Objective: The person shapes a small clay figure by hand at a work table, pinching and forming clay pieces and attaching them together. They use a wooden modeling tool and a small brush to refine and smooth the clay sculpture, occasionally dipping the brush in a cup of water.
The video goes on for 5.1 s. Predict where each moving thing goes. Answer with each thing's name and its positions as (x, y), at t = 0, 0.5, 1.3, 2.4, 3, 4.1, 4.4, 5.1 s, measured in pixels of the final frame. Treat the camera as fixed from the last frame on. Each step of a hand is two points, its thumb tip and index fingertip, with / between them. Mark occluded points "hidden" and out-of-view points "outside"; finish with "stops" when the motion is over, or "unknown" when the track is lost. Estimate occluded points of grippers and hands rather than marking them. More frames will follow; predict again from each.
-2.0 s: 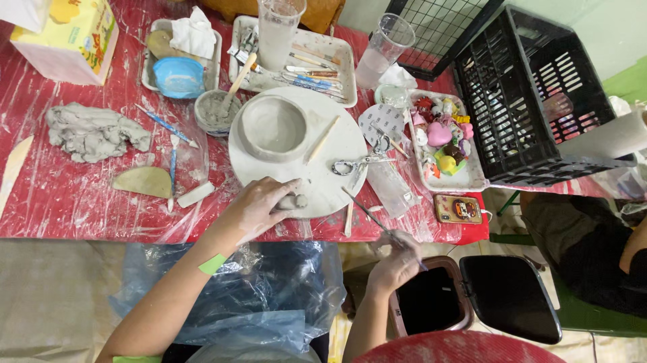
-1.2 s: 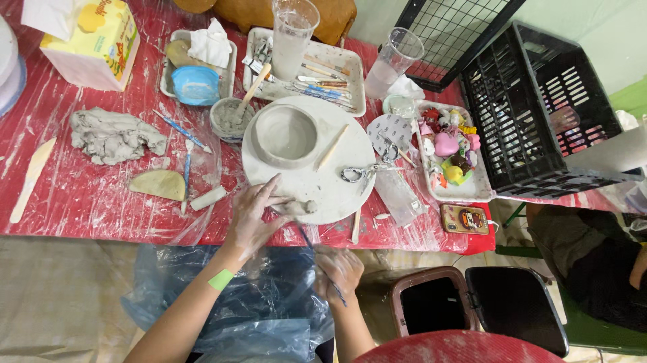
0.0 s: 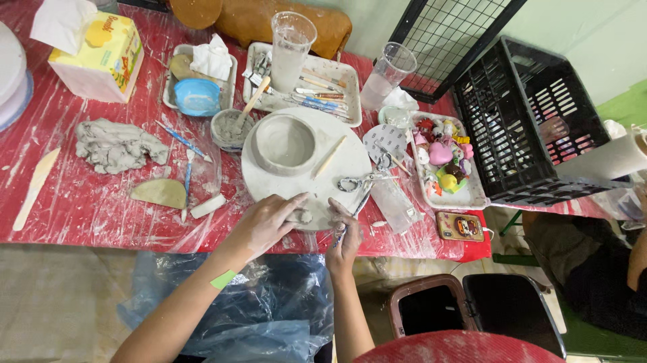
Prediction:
small gray clay figure: (299, 216) (276, 210) (304, 263) (317, 298) (309, 303) (289, 291) (234, 281) (202, 267)
thin blue paintbrush: (353, 219) (382, 230) (388, 293) (387, 330) (402, 341) (409, 284) (441, 233) (310, 103)
left hand: (293, 224)/(306, 192) (278, 218)/(274, 192) (311, 280)/(301, 229) (323, 321)/(297, 249) (323, 320)/(276, 247) (289, 307)/(268, 247) (235, 300)/(202, 240) (213, 282)/(176, 236)
right hand: (340, 222)/(335, 217) (398, 247)/(390, 241) (428, 313)/(412, 304) (418, 357)/(402, 332) outside/(417, 351) (430, 299)/(425, 291) (454, 231)/(443, 236) (313, 102)/(311, 97)

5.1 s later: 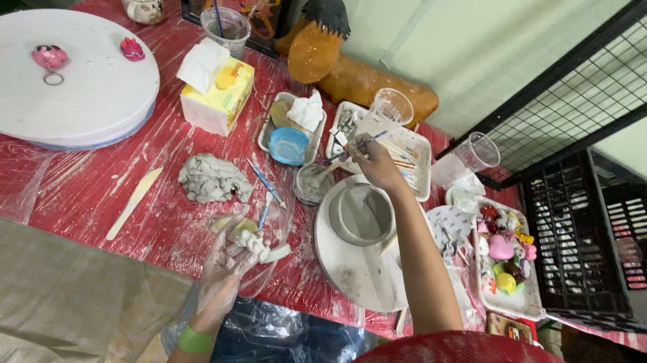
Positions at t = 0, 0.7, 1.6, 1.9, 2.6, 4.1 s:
small gray clay figure: (252, 243) (240, 244) (261, 250) (272, 265) (284, 277) (313, 292)
thin blue paintbrush: (351, 151) (386, 106) (369, 219) (356, 300) (354, 314) (371, 288)
left hand: (257, 255)/(240, 218) (240, 252)/(227, 220) (260, 262)/(252, 220) (272, 277)/(259, 234) (284, 292)/(277, 243) (311, 305)/(310, 253)
right hand: (353, 151)/(352, 147) (401, 99)/(394, 104) (397, 214)/(391, 218) (359, 304)/(359, 295) (367, 332)/(366, 319) (382, 286)/(371, 284)

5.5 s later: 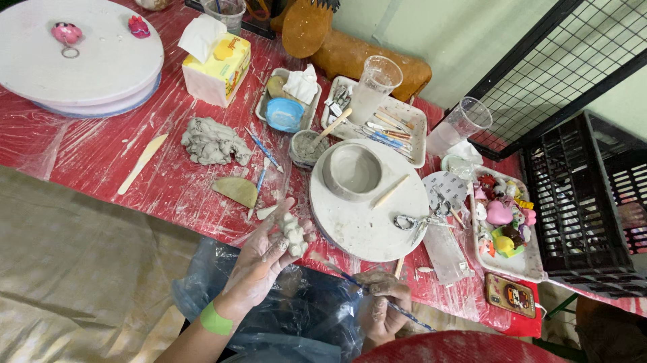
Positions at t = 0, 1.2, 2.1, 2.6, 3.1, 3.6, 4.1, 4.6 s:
small gray clay figure: (293, 235) (294, 234) (306, 235) (329, 246) (330, 248) (331, 249) (336, 239) (342, 244)
thin blue paintbrush: (372, 292) (360, 290) (403, 289) (366, 275) (361, 273) (370, 274) (374, 277) (376, 282)
left hand: (284, 242)/(287, 202) (298, 247)/(280, 200) (310, 250)/(286, 196) (332, 264)/(306, 201) (328, 271)/(307, 207) (330, 269)/(305, 210) (333, 258)/(322, 208) (343, 271)/(344, 224)
right hand: (380, 300)/(375, 289) (365, 295)/(363, 290) (405, 292)/(395, 280) (360, 285)/(357, 278) (347, 279)/(353, 273) (359, 275)/(361, 269) (359, 277)/(360, 277) (368, 284)/(365, 279)

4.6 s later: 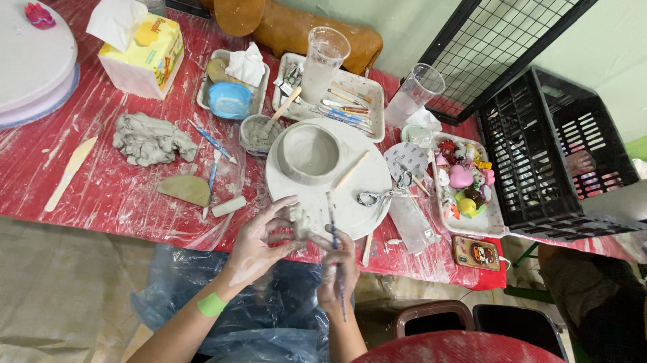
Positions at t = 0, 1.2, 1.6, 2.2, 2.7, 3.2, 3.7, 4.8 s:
small gray clay figure: (297, 221) (290, 222) (288, 220) (285, 222) (280, 220) (278, 219) (280, 224) (289, 230)
thin blue paintbrush: (337, 255) (340, 257) (320, 271) (327, 258) (322, 271) (329, 258) (339, 256) (328, 243)
left hand: (302, 249)/(297, 199) (290, 243)/(283, 202) (287, 239)/(273, 210) (286, 243)/(274, 204) (284, 241)/(272, 199) (282, 238)/(270, 194) (281, 245)/(273, 197) (288, 253)/(287, 202)
right hand: (328, 259)/(326, 254) (327, 263)/(327, 262) (310, 284)/(308, 274) (309, 276)/(314, 260) (302, 288)/(309, 272) (311, 276)/(317, 260) (332, 272)/(323, 257) (311, 276)/(321, 255)

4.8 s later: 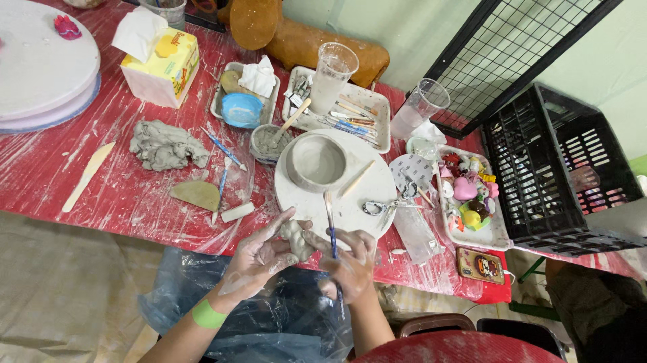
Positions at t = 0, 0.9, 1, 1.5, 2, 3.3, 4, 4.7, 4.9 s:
small gray clay figure: (296, 238) (295, 233) (293, 225) (321, 219) (325, 226) (329, 218) stops
thin blue paintbrush: (335, 252) (342, 251) (356, 256) (376, 265) (384, 273) (382, 279) (202, 134) (201, 134) hidden
large lump of gray clay: (168, 146) (168, 146) (168, 146) (168, 146) (168, 146) (168, 146) (173, 145) (179, 144) (189, 150)
left hand: (294, 261)/(294, 209) (290, 252)/(292, 206) (288, 248)/(290, 203) (317, 229)/(335, 208) (307, 239)/(328, 212) (297, 255)/(300, 224) (189, 166)/(168, 108) (186, 150)/(179, 119) (187, 149)/(174, 118)
right hand: (318, 286)/(327, 265) (343, 264)/(330, 261) (354, 259)/(340, 258) (374, 269)/(363, 266) (380, 274)/(371, 274) (378, 278)/(370, 280) (174, 154)/(181, 114) (187, 145)/(190, 117) (279, 107)/(275, 103)

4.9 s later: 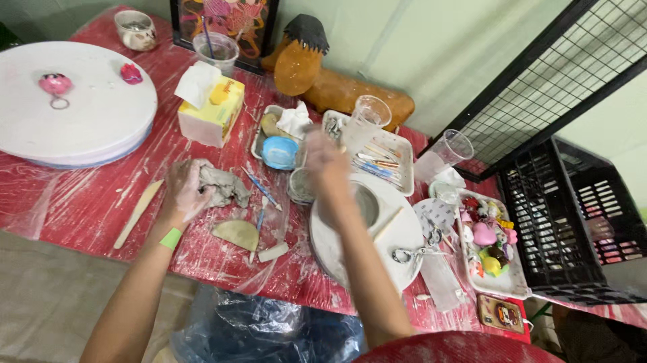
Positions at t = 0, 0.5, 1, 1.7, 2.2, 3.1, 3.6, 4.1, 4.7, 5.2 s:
small gray clay figure: (361, 269) (361, 269) (361, 268) (338, 272) (338, 316) (359, 267) (357, 262) stops
thin wooden modeling tool: (387, 224) (387, 224) (386, 233) (411, 295) (388, 306) (425, 315) (390, 291) (234, 172) (225, 168) (246, 167)
left hand: (217, 184)/(208, 154) (270, 227)/(266, 205) (353, 280)/(349, 262) (330, 284)/(337, 269) (328, 332)/(340, 316) (358, 281)/(359, 256) (313, 290)/(315, 282) (225, 187)/(205, 147) (218, 176)/(211, 153) (207, 191)/(194, 161)
right hand: (313, 150)/(308, 145) (383, 120)/(399, 105) (384, 234)/(380, 224) (412, 290)/(406, 283) (382, 304)/(383, 287) (415, 312)/(423, 299) (375, 286)/(384, 283) (214, 186)/(230, 158) (208, 182)/(219, 160) (233, 156)/(233, 154)

